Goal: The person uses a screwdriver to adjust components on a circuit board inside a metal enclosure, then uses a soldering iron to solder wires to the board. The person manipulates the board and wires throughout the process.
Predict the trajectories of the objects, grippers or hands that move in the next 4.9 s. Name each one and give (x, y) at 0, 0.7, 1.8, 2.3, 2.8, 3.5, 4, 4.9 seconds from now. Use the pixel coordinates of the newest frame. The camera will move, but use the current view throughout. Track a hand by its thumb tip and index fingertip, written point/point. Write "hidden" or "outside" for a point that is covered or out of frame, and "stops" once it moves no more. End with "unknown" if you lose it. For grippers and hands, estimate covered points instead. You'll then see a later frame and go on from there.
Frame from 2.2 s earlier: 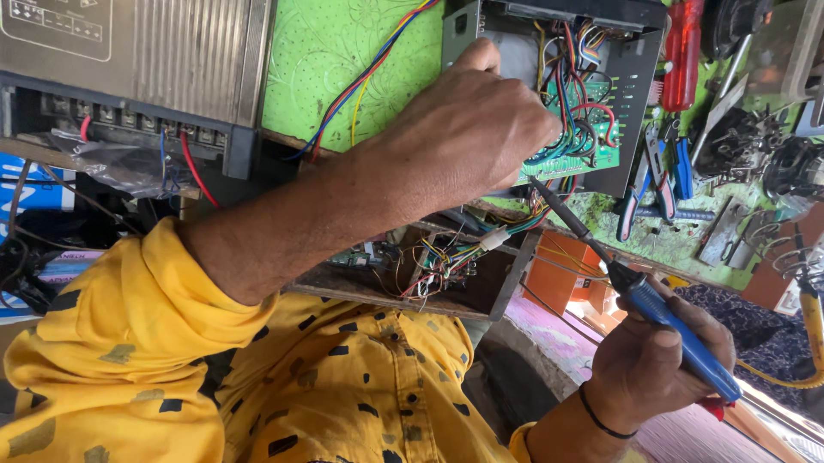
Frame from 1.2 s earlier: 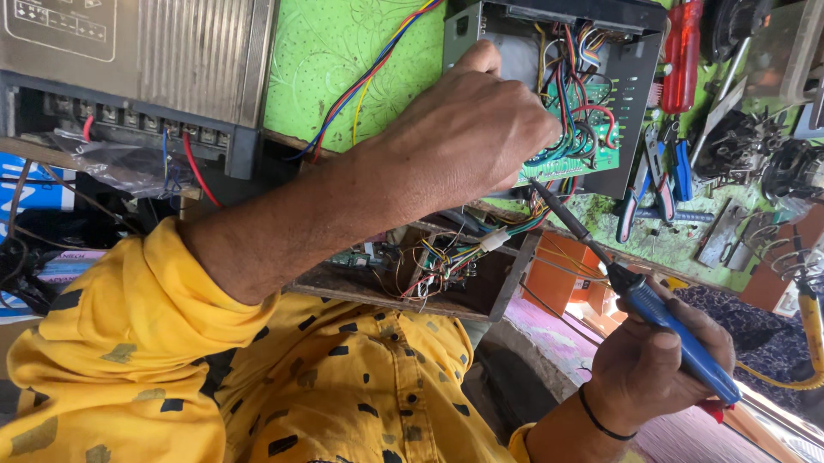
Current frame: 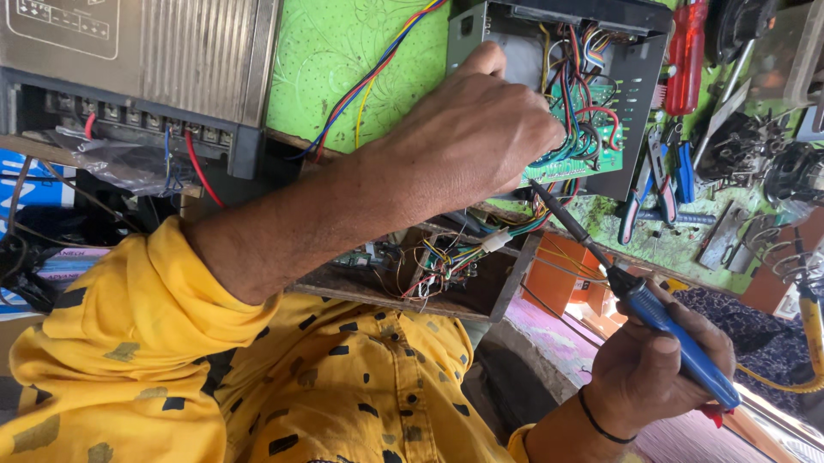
left hand: (523, 143)/(517, 155) (520, 152)/(514, 154) (522, 156)/(514, 158) (524, 146)/(512, 158) (525, 150)/(514, 159) (522, 163)/(515, 157) (522, 149)/(511, 163) (519, 160)/(512, 161)

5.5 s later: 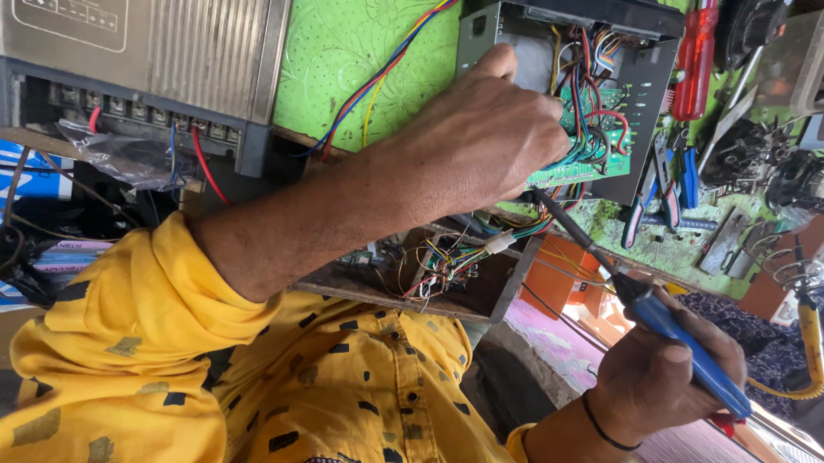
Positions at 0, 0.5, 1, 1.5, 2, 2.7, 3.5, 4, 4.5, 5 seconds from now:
blue-handled soldering iron: (646, 306) (640, 302) (639, 303) (655, 316) (660, 327) (653, 325) (634, 316) (633, 309) stops
left hand: (519, 178)/(518, 162) (519, 183)/(520, 163) (517, 185)/(519, 164) (590, 120)/(578, 113) (536, 168)/(525, 166) (507, 171)/(507, 163) (498, 189)/(505, 162) (501, 188)/(510, 160) (502, 191)/(511, 159) (505, 182)/(512, 160)
right hand: (685, 352)/(695, 329) (680, 346)/(691, 325) (676, 348)/(688, 327) (691, 366)/(705, 343) (696, 381)/(713, 356) (692, 377)/(700, 354) (671, 367)/(674, 340) (670, 356)/(688, 334) stops

